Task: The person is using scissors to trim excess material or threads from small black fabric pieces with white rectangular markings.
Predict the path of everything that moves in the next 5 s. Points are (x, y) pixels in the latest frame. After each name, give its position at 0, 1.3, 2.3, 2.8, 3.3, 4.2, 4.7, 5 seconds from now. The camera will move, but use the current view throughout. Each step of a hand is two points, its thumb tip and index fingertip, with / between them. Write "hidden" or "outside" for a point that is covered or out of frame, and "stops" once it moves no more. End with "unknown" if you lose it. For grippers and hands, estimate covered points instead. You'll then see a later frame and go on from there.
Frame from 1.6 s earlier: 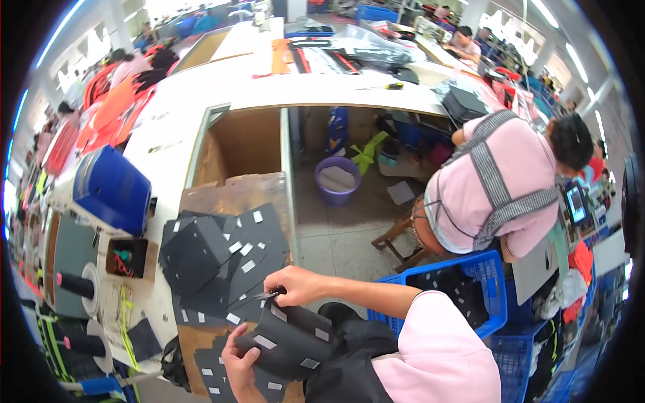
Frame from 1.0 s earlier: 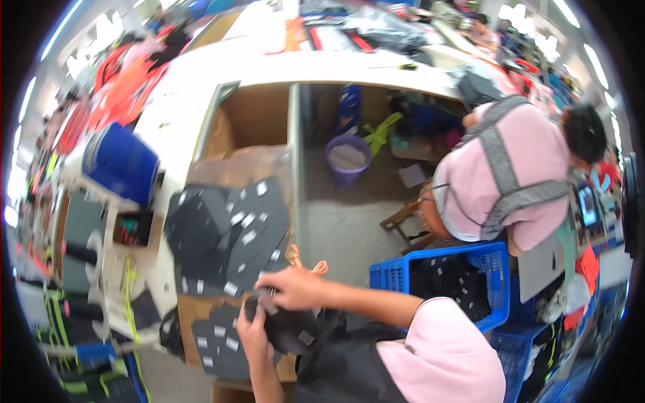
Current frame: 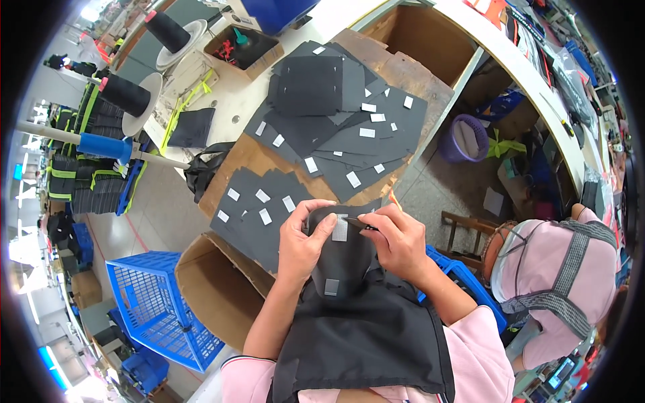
black thread snips with orange cord: (362, 225) (381, 196) (361, 197) (359, 203) (354, 203) (354, 203) (351, 209) (340, 213)
black fabric piece with four white patches: (341, 252) (332, 247) (338, 247) (344, 241) (346, 240) (342, 245) (332, 246) (335, 244)
left hand: (337, 216)/(332, 206) (329, 203)/(330, 215) (344, 220)/(344, 210) (340, 210)/(343, 209) (333, 209)/(332, 203) (330, 212)/(330, 210) (316, 213)/(318, 205) (323, 214)/(320, 201)
right hand: (367, 233)/(367, 219) (376, 207)/(382, 198) (351, 204)/(356, 206) (347, 208)/(354, 206) (342, 205)/(351, 205) (340, 201)/(350, 202) (345, 218)/(341, 200) (347, 220)/(338, 206)

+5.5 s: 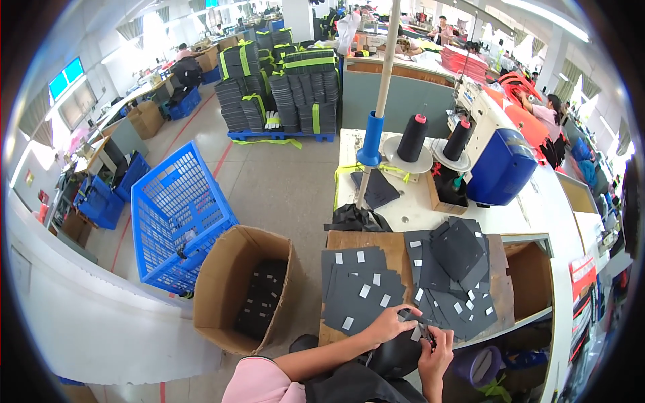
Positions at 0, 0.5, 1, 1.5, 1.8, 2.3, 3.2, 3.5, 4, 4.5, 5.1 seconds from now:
black thread snips with orange cord: (427, 335) (425, 341) (433, 339) (428, 335) (430, 356) (438, 339) (433, 333) (428, 342) (408, 334) (407, 347) (439, 331)
black fabric piece with four white patches: (402, 348) (401, 352) (423, 332) (431, 326) (417, 337) (400, 338) (409, 320) (406, 322) (414, 294) (423, 296) (424, 304)
left hand: (416, 325)/(420, 316) (415, 328)/(418, 318) (410, 322)/(413, 312) (410, 320)/(413, 309) (411, 333)/(415, 318) (399, 346)/(401, 328) (410, 324)/(406, 318) (406, 324)/(399, 320) (396, 304)/(391, 302) (398, 306)/(393, 297) (393, 318)/(390, 305)
right hand: (426, 341)/(433, 331) (425, 345)/(429, 335) (428, 339)/(435, 329) (425, 337)/(432, 328) (412, 357)/(412, 351) (422, 336)/(423, 336) (417, 336)/(421, 328) (423, 339)/(429, 333) (399, 338)/(410, 328) (403, 348)/(411, 339) (419, 328)/(421, 325)

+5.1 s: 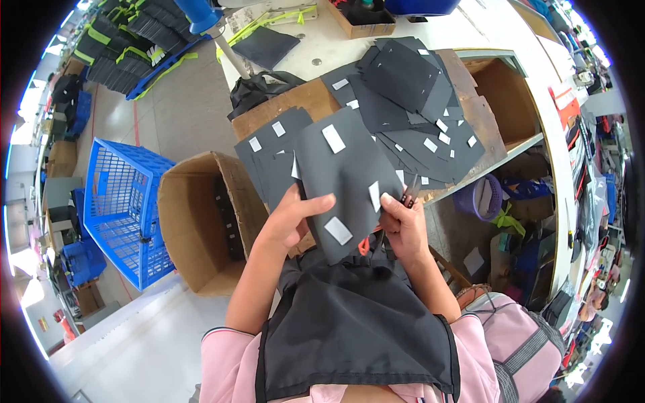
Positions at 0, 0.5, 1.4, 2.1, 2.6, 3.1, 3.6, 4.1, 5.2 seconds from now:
black thread snips with orange cord: (411, 193) (420, 212) (382, 217) (402, 126) (405, 99) (399, 97) (464, 179) (438, 220) (405, 202)
black fabric piece with four white patches: (345, 184) (333, 173) (322, 187) (318, 175) stops
black fabric piece with four white patches: (401, 75) (401, 75) (401, 75) (401, 75) (401, 75) (404, 70) (390, 187) (350, 201) (363, 220)
left hand: (333, 200)/(331, 177) (342, 207)/(309, 159) (310, 215)/(299, 183) (275, 197)/(258, 172) (338, 181)/(335, 162) (354, 207)/(354, 191) (336, 163)/(362, 156) (350, 180)/(352, 185) (352, 189)/(352, 196)
right hand: (382, 197)/(383, 192) (406, 208)/(414, 198) (377, 223)/(383, 209) (398, 127)/(407, 114) (403, 107)/(409, 97) (403, 101)/(406, 94) (450, 183)/(452, 178) (429, 215)/(439, 207) (397, 210)/(399, 200)

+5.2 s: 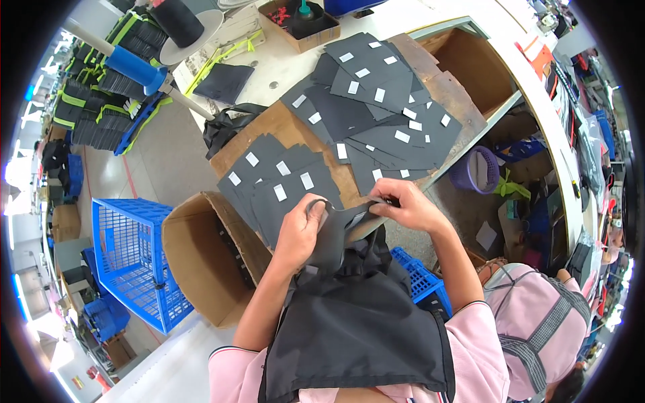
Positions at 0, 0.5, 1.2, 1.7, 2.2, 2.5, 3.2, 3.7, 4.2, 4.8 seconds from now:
black thread snips with orange cord: (381, 201) (374, 218) (371, 219) (382, 213) (390, 191) (373, 228) (380, 204) (362, 232) stops
black fabric piece with four white patches: (338, 230) (333, 230) (333, 234) (341, 227) (344, 200) (336, 192) (330, 184) stops
left hand: (324, 202)/(328, 207) (332, 205)/(332, 205) (338, 207)/(338, 211) (325, 186)/(329, 187) (340, 232)/(336, 220) (334, 222)/(328, 209) (332, 210)/(326, 196) (332, 211)/(320, 192) (334, 213)/(320, 192) (330, 215)/(314, 193)
right hand: (374, 211)/(374, 201) (369, 225)/(375, 207) (369, 222)/(370, 210) (365, 222)/(358, 212) (367, 198)/(367, 191) (368, 236)/(378, 216) (366, 215)/(374, 198) (362, 236)/(364, 222) (364, 239)/(368, 224) (361, 239)/(362, 225)

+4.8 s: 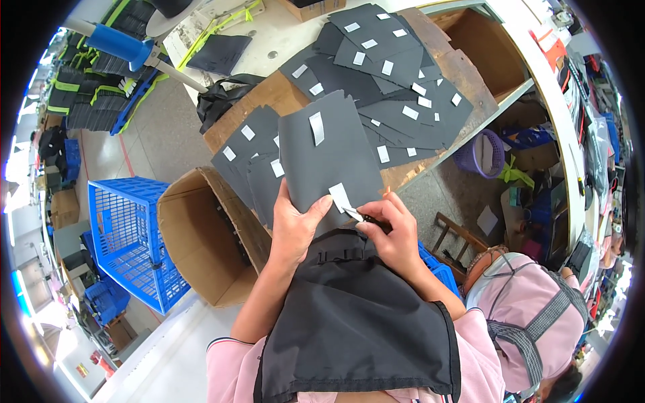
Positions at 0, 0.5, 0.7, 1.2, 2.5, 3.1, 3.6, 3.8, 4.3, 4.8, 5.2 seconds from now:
black thread snips with orange cord: (365, 218) (365, 221) (364, 218) (372, 220) (359, 228) (390, 82) (387, 44) (379, 100) (389, 208) (360, 217) (358, 221)
black fabric piece with four white patches: (331, 160) (331, 161) (334, 162) (335, 164) (311, 178) (280, 171) stops
black fabric piece with four white patches: (379, 51) (379, 51) (379, 51) (379, 51) (379, 51) (379, 51) (373, 57) (347, 63) (315, 164) (318, 177) (320, 178)
left hand: (331, 197)/(313, 171) (333, 197)/(314, 170) (336, 199)/(317, 172) (334, 199)/(317, 174) (336, 196)/(320, 170) (272, 209)/(237, 184) (298, 171)/(293, 155) (288, 138)/(325, 138) (322, 185)/(324, 176) (332, 205)/(333, 199) (334, 208)/(334, 200)
right hand: (364, 223)/(366, 208) (362, 228)/(367, 211) (363, 226)/(365, 210) (367, 224)/(371, 211) (364, 235)/(367, 220) (387, 84)/(395, 78) (388, 53)/(387, 46) (389, 109)/(377, 96) (377, 211)/(379, 191) (366, 226)/(370, 211) (364, 227)/(368, 216)

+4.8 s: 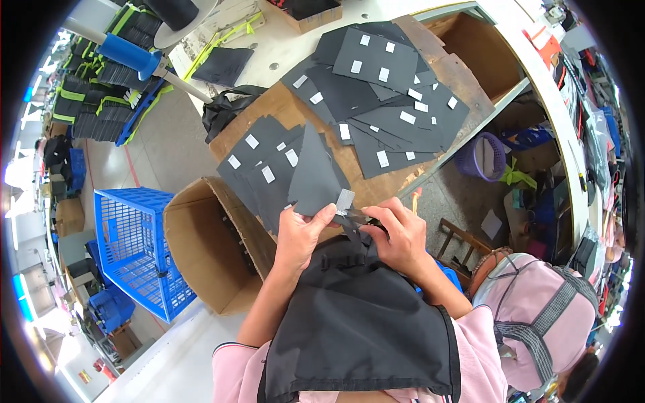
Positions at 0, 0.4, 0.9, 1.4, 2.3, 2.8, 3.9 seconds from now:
black thread snips with orange cord: (361, 218) (359, 221) (365, 231) (378, 223) (385, 226) (409, 170) (359, 189)
black fabric piece with four white patches: (319, 178) (321, 179) (324, 169) (326, 192) (321, 197) (345, 196) (324, 195)
left hand: (333, 206)/(334, 200) (335, 209)/(335, 202) (306, 187)/(331, 183) (339, 198)/(331, 182) (339, 201)/(330, 185) (318, 244)/(319, 214) (326, 194)/(311, 175)
right hand: (367, 226)/(370, 211) (365, 227)/(368, 216) (361, 232)/(363, 206) (370, 228)/(380, 208) (378, 230)/(386, 216) (389, 186)/(390, 181) (357, 198)/(359, 175)

